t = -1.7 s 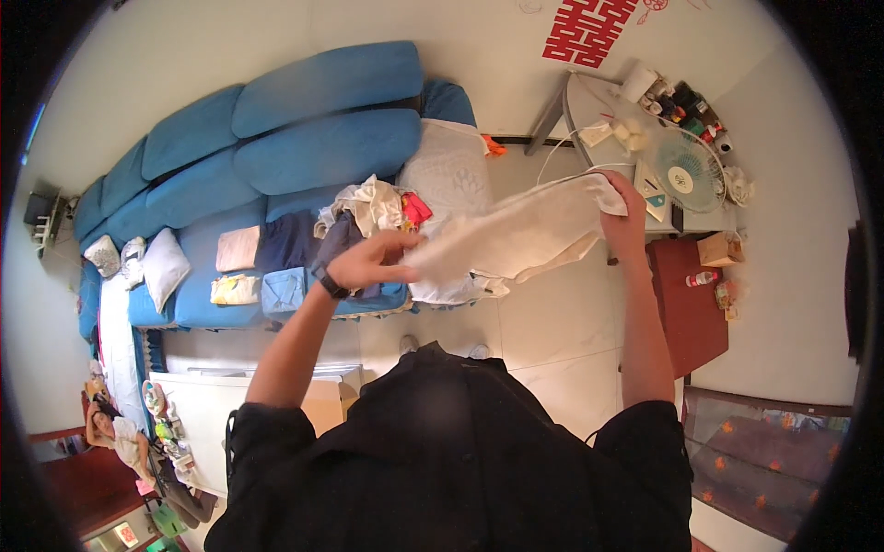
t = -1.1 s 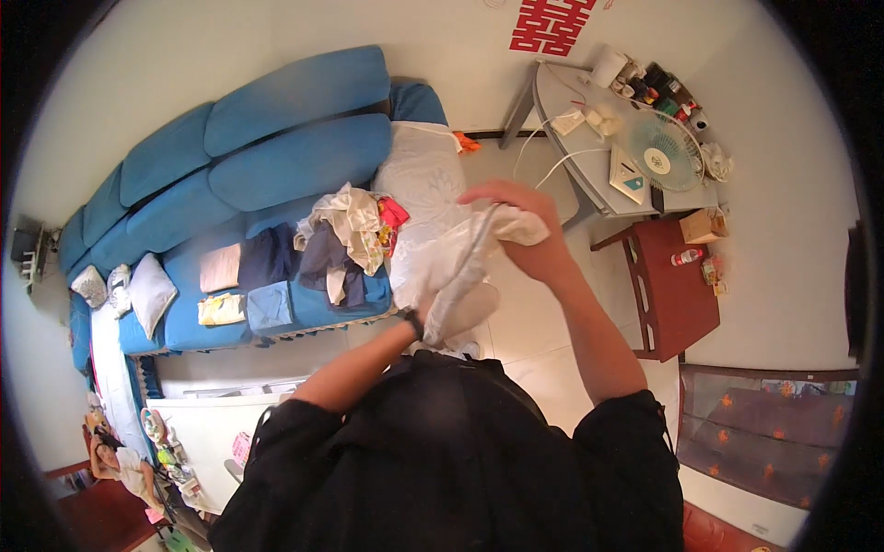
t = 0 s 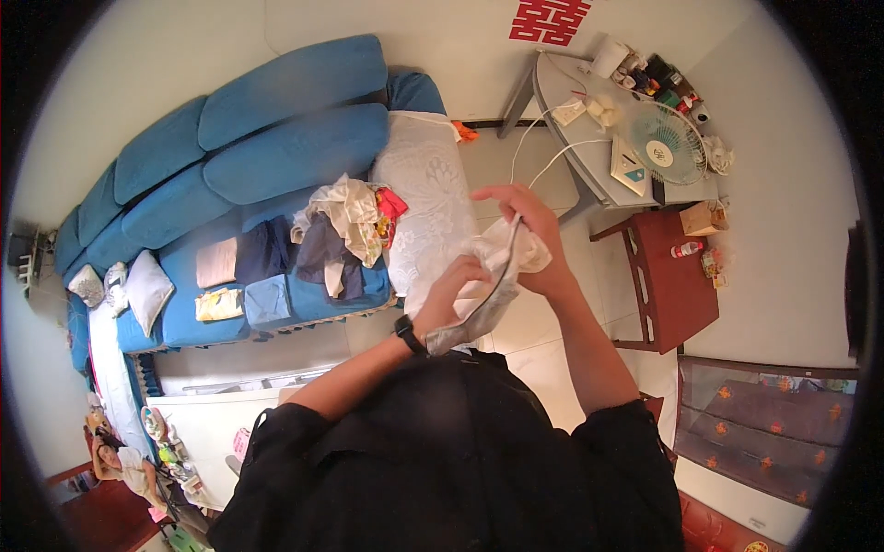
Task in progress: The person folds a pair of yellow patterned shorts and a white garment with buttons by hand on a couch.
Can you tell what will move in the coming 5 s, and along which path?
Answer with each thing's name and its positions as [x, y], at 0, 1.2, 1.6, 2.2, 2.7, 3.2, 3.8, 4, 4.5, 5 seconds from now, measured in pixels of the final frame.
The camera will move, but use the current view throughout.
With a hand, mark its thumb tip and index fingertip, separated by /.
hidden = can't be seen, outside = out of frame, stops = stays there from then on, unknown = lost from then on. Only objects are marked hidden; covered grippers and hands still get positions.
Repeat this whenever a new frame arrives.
white button-up shirt with dark piping: [495, 273] [421, 276] [422, 246] [455, 239] [441, 226] [435, 231] [433, 221] [405, 225] [399, 249] [398, 280]
left hand: [483, 296]/[488, 281] [376, 264]/[401, 253] [286, 235]/[286, 219] [455, 246]/[437, 221] [359, 163]/[356, 156] [356, 198]/[360, 161] [304, 179]/[308, 167] [285, 182]/[286, 171] [286, 234]/[288, 219] [270, 250]/[272, 254]
right hand: [483, 251]/[481, 201] [501, 231]/[495, 214] [553, 215]/[547, 203] [495, 204]/[469, 186] [547, 199]/[530, 179] [550, 176]/[550, 169] [563, 185]/[558, 166] [554, 188]/[549, 173] [564, 223]/[561, 216] [555, 264]/[570, 268]

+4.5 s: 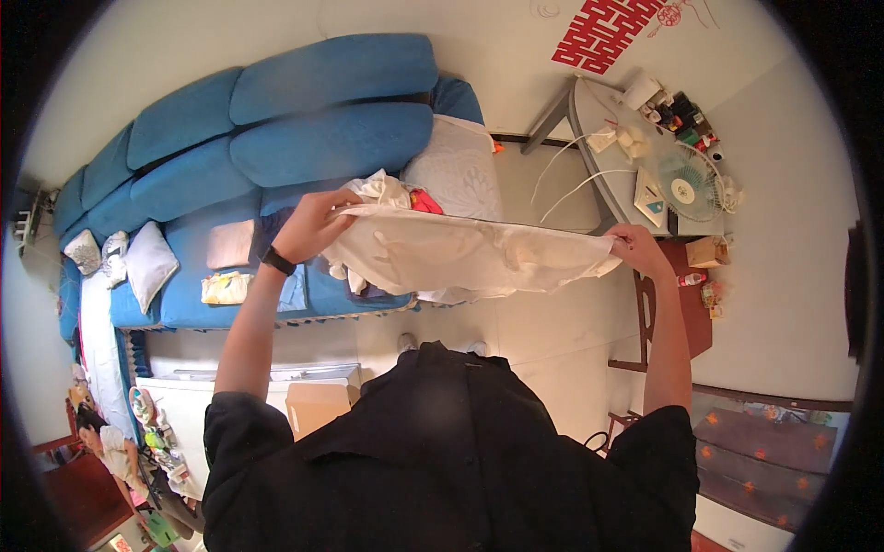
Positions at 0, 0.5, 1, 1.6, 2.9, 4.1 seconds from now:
white button-up shirt with dark piping: [467, 254] [464, 285] [476, 223] [463, 170] [453, 201] [455, 219]
left hand: [352, 222]/[356, 207] [328, 237]/[327, 241] [334, 155]/[351, 143] [434, 135]/[429, 131] [425, 231]/[413, 229] [454, 283]/[448, 280]
right hand: [611, 249]/[607, 242] [602, 285]/[613, 290] [613, 178]/[595, 164] [488, 138]/[490, 131] [483, 284]/[475, 271] [483, 231]/[486, 229]

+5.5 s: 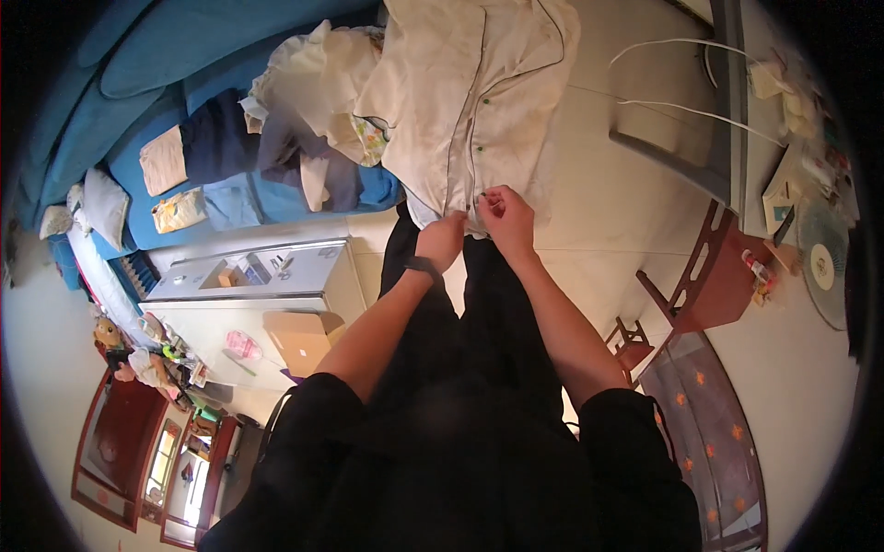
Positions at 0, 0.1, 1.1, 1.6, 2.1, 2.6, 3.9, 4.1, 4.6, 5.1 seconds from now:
left hand: [460, 219]/[460, 212] [453, 207]/[450, 206] [451, 188]/[450, 181] [453, 187]/[454, 183] [450, 185]/[451, 184] [449, 185]/[454, 184] [443, 182]/[449, 182] [447, 181]/[453, 183] [448, 188]/[454, 186] [450, 178]/[455, 176]
right hand: [480, 199]/[487, 194] [474, 200]/[481, 194] [460, 192]/[465, 183] [460, 187]/[464, 180] [464, 188]/[457, 178] [456, 189]/[461, 180] [452, 188]/[456, 178] [452, 189]/[457, 180] [453, 189]/[461, 182] [461, 178]/[464, 174]

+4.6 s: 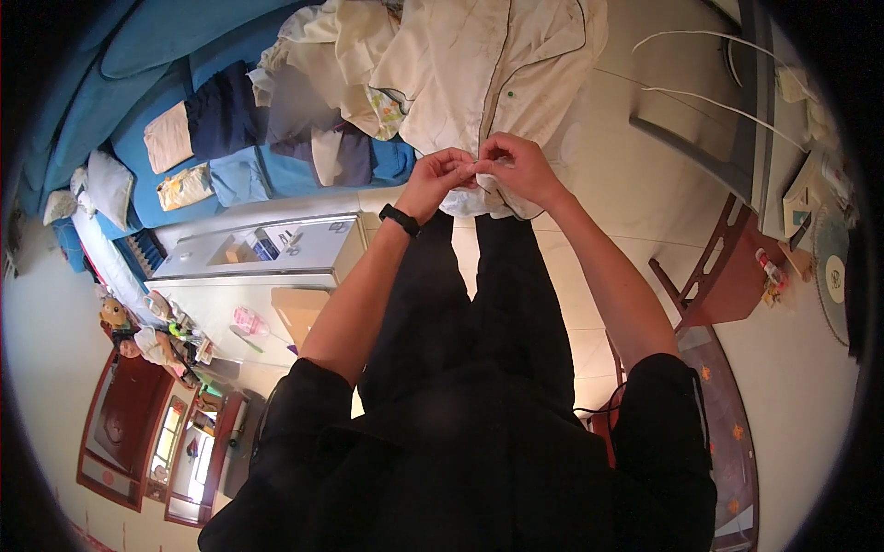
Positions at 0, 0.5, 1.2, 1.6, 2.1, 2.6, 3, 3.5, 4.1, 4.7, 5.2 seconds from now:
left hand: [470, 165]/[475, 163] [473, 154]/[478, 152] [468, 132]/[460, 130] [473, 121]/[466, 122] [477, 123]/[472, 115] [485, 132]/[484, 125] [483, 136]/[484, 127] [484, 141]/[486, 134] [467, 127]/[470, 127] [480, 95]/[480, 87] [473, 84]/[465, 84]
right hand: [475, 166]/[484, 159] [484, 156]/[487, 151] [494, 140]/[489, 133] [500, 142]/[492, 132] [500, 140]/[499, 129] [495, 136]/[501, 124] [493, 138]/[500, 127] [494, 140]/[502, 131] [498, 142]/[495, 136] [523, 118]/[518, 101] [533, 111]/[527, 102]

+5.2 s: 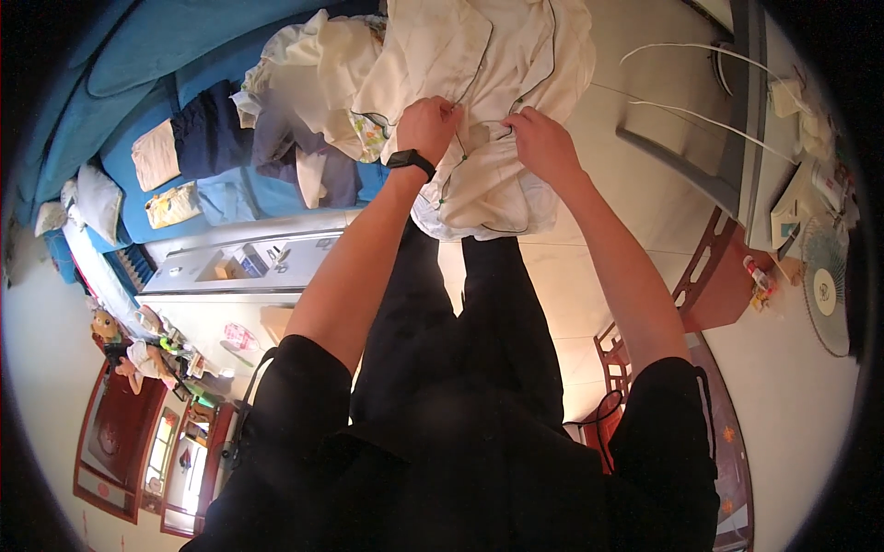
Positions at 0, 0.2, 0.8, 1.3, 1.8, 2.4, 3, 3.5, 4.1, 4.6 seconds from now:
left hand: [457, 107]/[449, 107] [456, 112]/[445, 114] [451, 117]/[446, 113] [453, 104]/[445, 101] [478, 116]/[473, 107] [479, 137]/[479, 130] [474, 137]/[478, 131] stops
right hand: [517, 133]/[511, 124] [519, 128]/[514, 124] [486, 118]/[483, 107] [489, 115]/[486, 102] [487, 127]/[491, 116] [486, 146]/[494, 137] stops

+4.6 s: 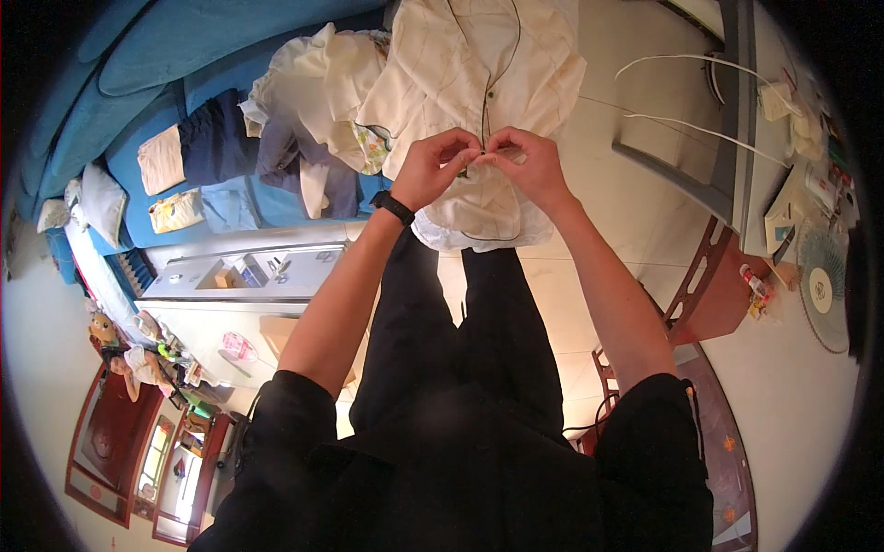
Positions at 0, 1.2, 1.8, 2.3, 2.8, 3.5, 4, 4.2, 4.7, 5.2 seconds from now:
left hand: [476, 152]/[478, 149] [477, 124]/[475, 122] [451, 119]/[450, 114] [461, 120]/[458, 113] [463, 125]/[464, 117] [463, 132]/[467, 122] [463, 131]/[466, 124] [470, 128]/[471, 120] [476, 126]/[477, 122] [472, 118]/[478, 119]
right hand: [483, 156]/[491, 147] [501, 142]/[496, 132] [491, 144]/[490, 133] [475, 131]/[474, 119] [473, 131]/[478, 123] [478, 132]/[481, 119] [480, 134]/[485, 124] [487, 130]/[489, 123] [490, 130]/[495, 120] [490, 121]/[490, 114]

